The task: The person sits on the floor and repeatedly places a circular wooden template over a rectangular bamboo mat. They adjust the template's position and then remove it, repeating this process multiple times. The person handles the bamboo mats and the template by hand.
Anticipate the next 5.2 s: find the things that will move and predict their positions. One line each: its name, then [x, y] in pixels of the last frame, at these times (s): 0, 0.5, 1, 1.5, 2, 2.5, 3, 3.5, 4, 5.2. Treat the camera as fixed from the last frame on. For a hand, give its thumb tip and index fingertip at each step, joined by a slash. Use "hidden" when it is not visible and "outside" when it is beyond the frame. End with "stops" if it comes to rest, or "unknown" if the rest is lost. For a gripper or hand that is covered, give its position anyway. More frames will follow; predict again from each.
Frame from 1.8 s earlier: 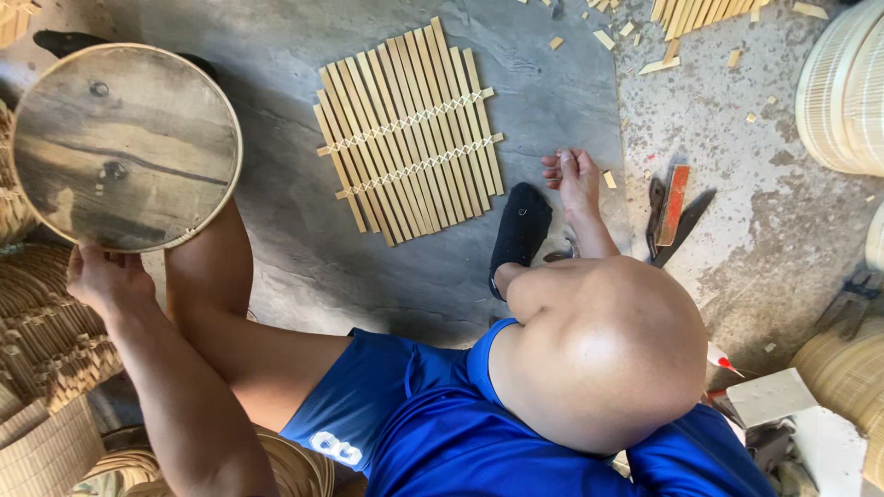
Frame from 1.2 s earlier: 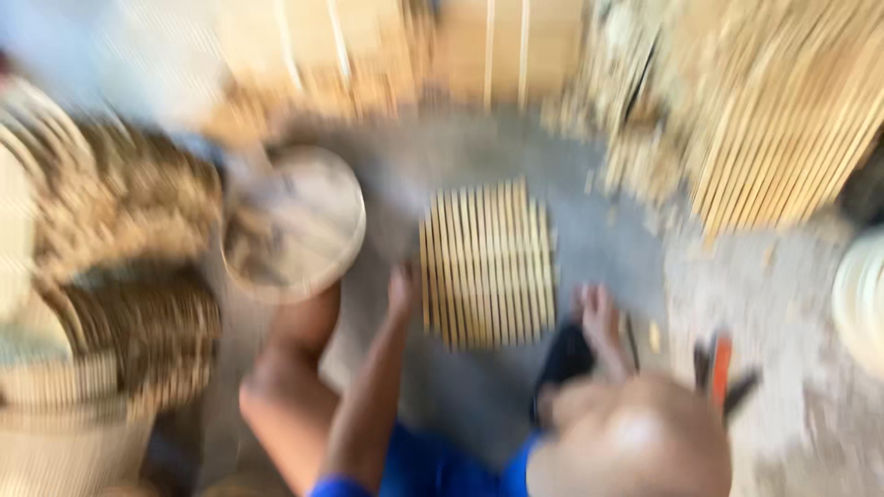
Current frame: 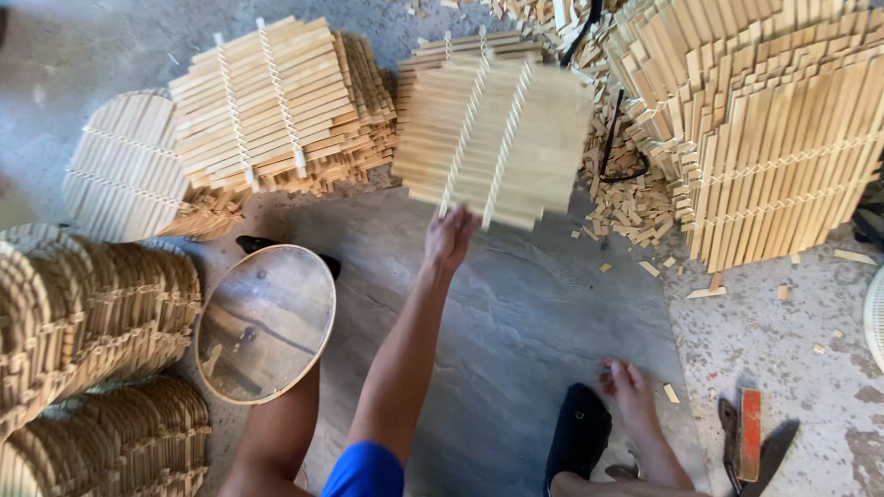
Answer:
bamboo slat mat: [493, 138] [469, 81] [469, 86] [479, 84] [484, 96] stops
bamboo slat mat: [783, 168] [783, 168] [783, 168] [783, 168] [783, 168] [809, 166] [810, 166] [807, 172] [478, 292] [480, 301]
left hand: [460, 209]/[456, 210] [463, 138]/[462, 134] [447, 156]/[449, 154] [449, 147]/[454, 154] [526, 159]/[528, 170] [704, 200]/[682, 194] [711, 189]/[698, 183] [739, 182]/[725, 191] [413, 310]/[420, 306] [398, 343]/[393, 334]
right hand: [616, 360]/[603, 359] [605, 371]/[594, 370] [602, 370]/[592, 369] [602, 370]/[591, 369] [602, 366]/[592, 365] [601, 357]/[590, 356] [607, 354]/[597, 355] [605, 351]/[595, 351] [617, 329]/[609, 330] [535, 312]/[533, 305]

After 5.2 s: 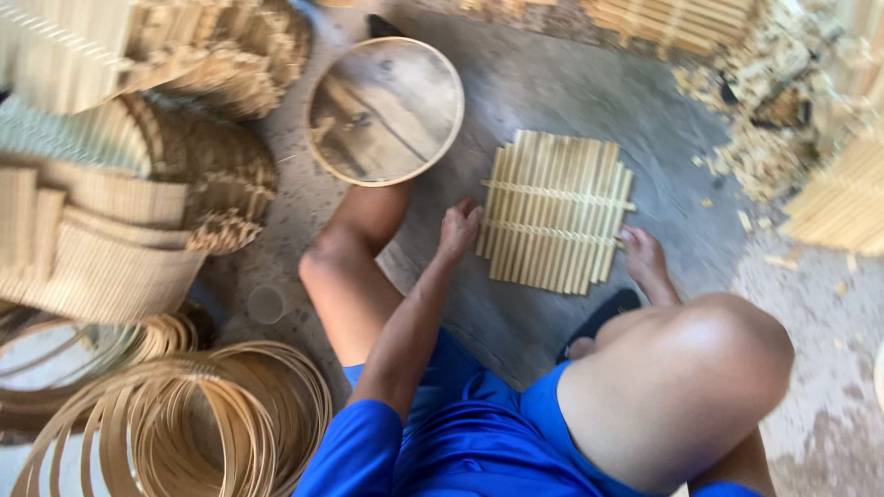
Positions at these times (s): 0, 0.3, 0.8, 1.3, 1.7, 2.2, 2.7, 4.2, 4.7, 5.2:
round wooden template: [384, 112] [384, 112] [395, 108] [517, 173] [534, 208] [551, 209] [558, 203] [559, 196] [572, 193] [573, 192]
bamboo slat mat: [555, 211] [564, 192] stops
left hand: [479, 207]/[474, 199] [338, 172]/[339, 170] [352, 152]/[352, 148] [446, 185]/[450, 180] [469, 215]/[471, 208] [491, 207]/[492, 197] [488, 202]/[485, 203] [491, 201]/[489, 201] [486, 184]/[486, 185] [493, 186]/[491, 186]
right hand: [625, 229]/[622, 225] [642, 242]/[636, 243] [635, 256]/[632, 252] [637, 229]/[627, 230] [632, 230]/[622, 231] [628, 231]/[630, 234] [655, 225]/[647, 233] [657, 214]/[647, 223] [667, 224]/[658, 227] [669, 223]/[661, 227]

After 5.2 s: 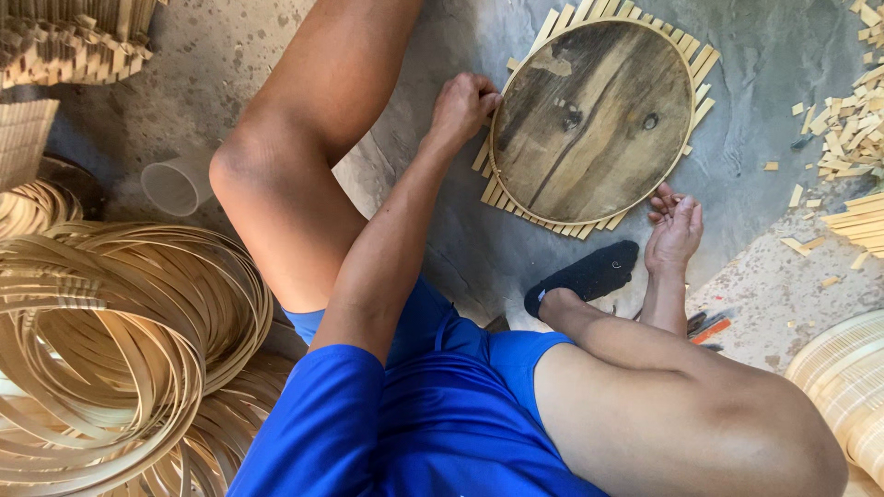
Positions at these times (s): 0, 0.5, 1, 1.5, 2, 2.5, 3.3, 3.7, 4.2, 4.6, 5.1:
left hand: [498, 97]/[494, 96] [499, 94]/[497, 93] [498, 97]/[495, 95] [500, 94]/[497, 91] [500, 107]/[495, 110] [497, 113]/[494, 113] [596, 160]/[625, 81] [593, 171]/[620, 75] [602, 145]/[629, 89] [615, 143]/[633, 106] [610, 144]/[642, 97]
right hand: [692, 198]/[679, 198] [694, 198]/[680, 198] [692, 198]/[678, 199] [691, 200]/[678, 201] [687, 202]/[671, 201] [702, 202]/[684, 202] [698, 186]/[691, 180] [695, 178]/[691, 167] [620, 48]/[622, 38] [537, 51]/[536, 47] [569, 28]/[566, 28]

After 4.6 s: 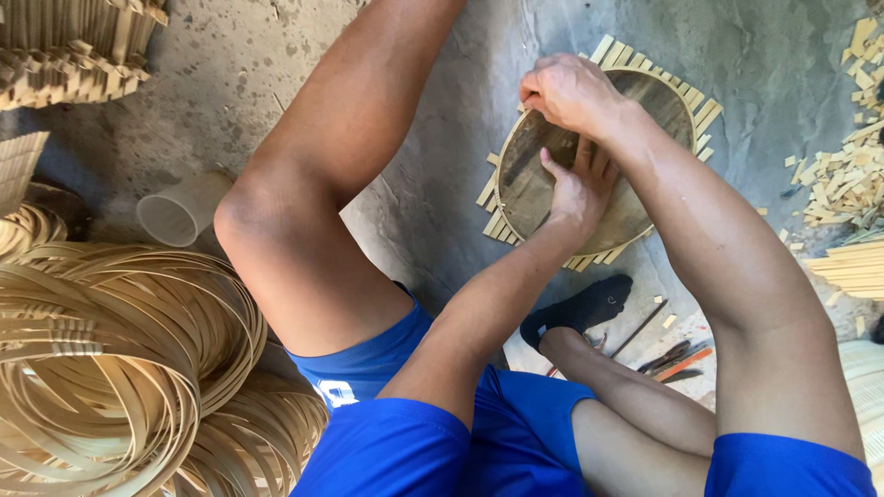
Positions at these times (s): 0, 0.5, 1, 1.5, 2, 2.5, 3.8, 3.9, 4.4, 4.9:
left hand: [599, 189]/[617, 153] [595, 192]/[628, 148] [584, 192]/[616, 151] [583, 236]/[616, 150] [595, 228]/[627, 141] [593, 227]/[620, 141] [596, 192]/[626, 143] stops
right hand: [527, 103]/[526, 98] [560, 79]/[556, 78] [567, 80]/[565, 74] [633, 91]/[632, 87] [695, 153]/[703, 154] [686, 192]/[691, 192] [506, 250]/[505, 239] [487, 231]/[487, 221] [475, 193]/[477, 187] [473, 214]/[475, 208]

